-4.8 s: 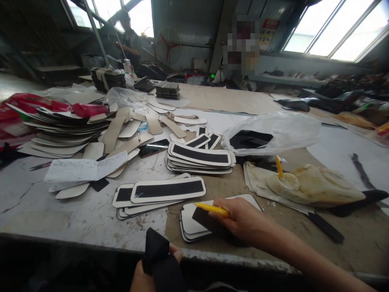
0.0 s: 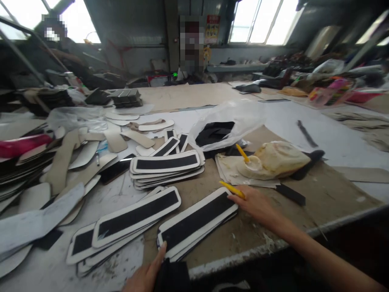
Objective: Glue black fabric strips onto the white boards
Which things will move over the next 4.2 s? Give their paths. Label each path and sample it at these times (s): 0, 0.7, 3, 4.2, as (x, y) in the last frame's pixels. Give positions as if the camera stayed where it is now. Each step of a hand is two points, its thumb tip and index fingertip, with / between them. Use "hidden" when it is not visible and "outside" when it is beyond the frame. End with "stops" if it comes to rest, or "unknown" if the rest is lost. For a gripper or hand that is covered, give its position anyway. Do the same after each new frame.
yellow-handled glue brush: (235, 191) (243, 190) (264, 147) (271, 174)
bunch of black fabric strips: hidden (166, 282) hidden (146, 250)
black fabric strip: (198, 221) (200, 218) (133, 216) (133, 216)
white rounded board: (198, 221) (199, 224) (133, 217) (133, 217)
right hand: (230, 195)/(232, 196) (234, 198)/(240, 199) (249, 146)/(245, 162) (259, 165)/(254, 175)

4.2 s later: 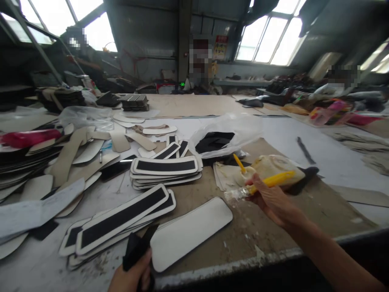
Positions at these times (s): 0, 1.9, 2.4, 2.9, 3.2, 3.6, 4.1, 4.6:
yellow-handled glue brush: (263, 184) (279, 176) (259, 167) (278, 182) (203, 221) (232, 207) (224, 214) (193, 238)
right hand: (252, 174)/(247, 184) (261, 171)/(261, 173) (248, 168)/(249, 170) (257, 176)/(259, 181) (192, 216)/(194, 223) (219, 203)/(222, 206) (214, 209)/(214, 211) (177, 234)/(179, 242)

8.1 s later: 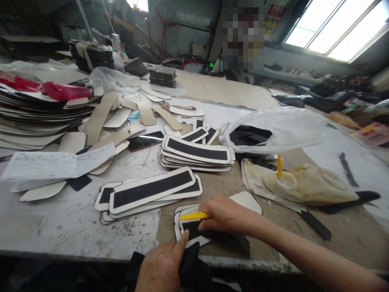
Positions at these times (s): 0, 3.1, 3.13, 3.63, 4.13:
yellow-handled glue brush: (197, 216) (251, 204) (251, 204) (257, 209) (308, 218)
bunch of black fabric strips: (191, 268) hidden hidden hidden (159, 249)
black fabric strip: (214, 233) (216, 219) (216, 219) (220, 225) (234, 234)
white rounded board: (221, 219) (221, 219) (221, 219) (231, 232) (259, 253)
right hand: (202, 231)/(206, 224) (254, 207)/(248, 200) (254, 208)/(248, 201) (263, 221)/(262, 212) (284, 227)/(289, 225)

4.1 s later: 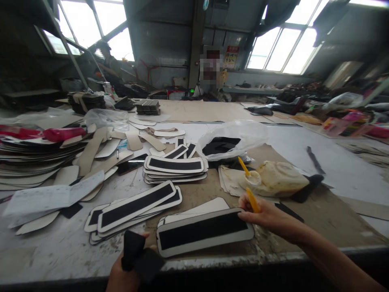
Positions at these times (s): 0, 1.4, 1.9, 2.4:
yellow-handled glue brush: (253, 203) (236, 208) (233, 202) (207, 196)
bunch of black fabric strips: (139, 255) hidden (117, 243) hidden
black fabric strip: (204, 230) (178, 229) (182, 222) (160, 224)
white rounded board: (205, 231) (177, 230) (184, 223) (161, 225)
right hand: (238, 215)/(244, 212) (222, 213)/(225, 219) (217, 204)/(226, 217) (196, 199)/(206, 209)

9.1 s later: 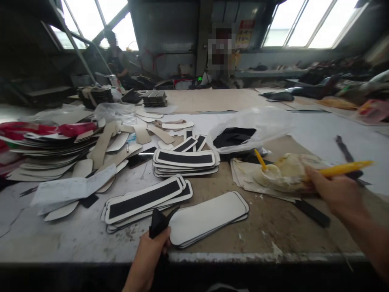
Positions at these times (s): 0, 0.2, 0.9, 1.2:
yellow-handled glue brush: (328, 172) (276, 195) (226, 208) (237, 210)
right hand: (301, 169)/(308, 183) (262, 189)/(262, 194) (215, 204)/(218, 206) (220, 206)/(222, 208)

